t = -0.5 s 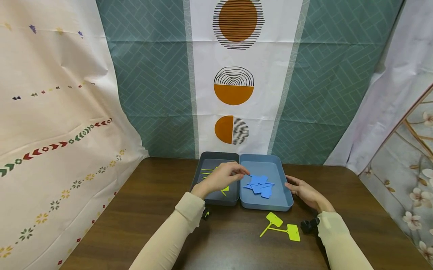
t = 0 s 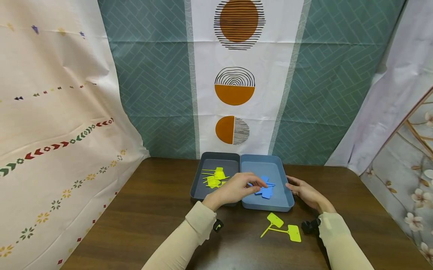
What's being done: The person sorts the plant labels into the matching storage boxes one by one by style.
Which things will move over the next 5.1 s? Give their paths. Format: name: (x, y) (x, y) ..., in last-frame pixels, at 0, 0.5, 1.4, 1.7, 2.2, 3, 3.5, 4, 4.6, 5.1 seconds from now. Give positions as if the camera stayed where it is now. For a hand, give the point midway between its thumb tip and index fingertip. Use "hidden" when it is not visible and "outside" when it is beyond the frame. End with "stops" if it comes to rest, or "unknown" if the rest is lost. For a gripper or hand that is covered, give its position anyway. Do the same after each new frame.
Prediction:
yellow-green plant label: (293, 233) (293, 233) (293, 233) (294, 234) (295, 234) (294, 226) (281, 212) (252, 187) (229, 169) (223, 166)
left hand: (262, 190) (273, 200) (291, 228) (297, 233) (297, 238) (300, 224) (287, 208) (256, 183) (231, 164) (224, 158)

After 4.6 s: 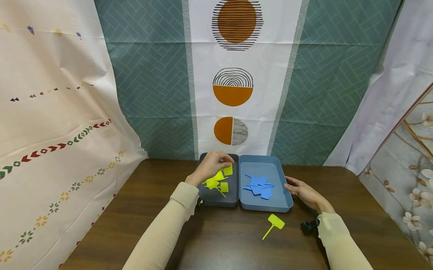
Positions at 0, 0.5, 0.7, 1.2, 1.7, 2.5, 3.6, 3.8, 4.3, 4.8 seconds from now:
yellow-green plant label: (227, 170) (221, 166) (218, 176) stops
left hand: (230, 165) (223, 159) (218, 160) (217, 160) (226, 164) (261, 189) (280, 231) stops

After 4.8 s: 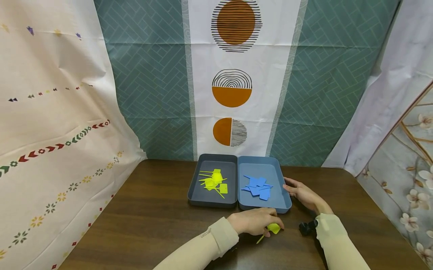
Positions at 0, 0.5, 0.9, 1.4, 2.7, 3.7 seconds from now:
yellow-green plant label: (273, 228) (271, 228) (275, 225) (270, 215) (224, 170) (219, 173)
left hand: (276, 234) (276, 235) (279, 229) (274, 218) (226, 166) (219, 162)

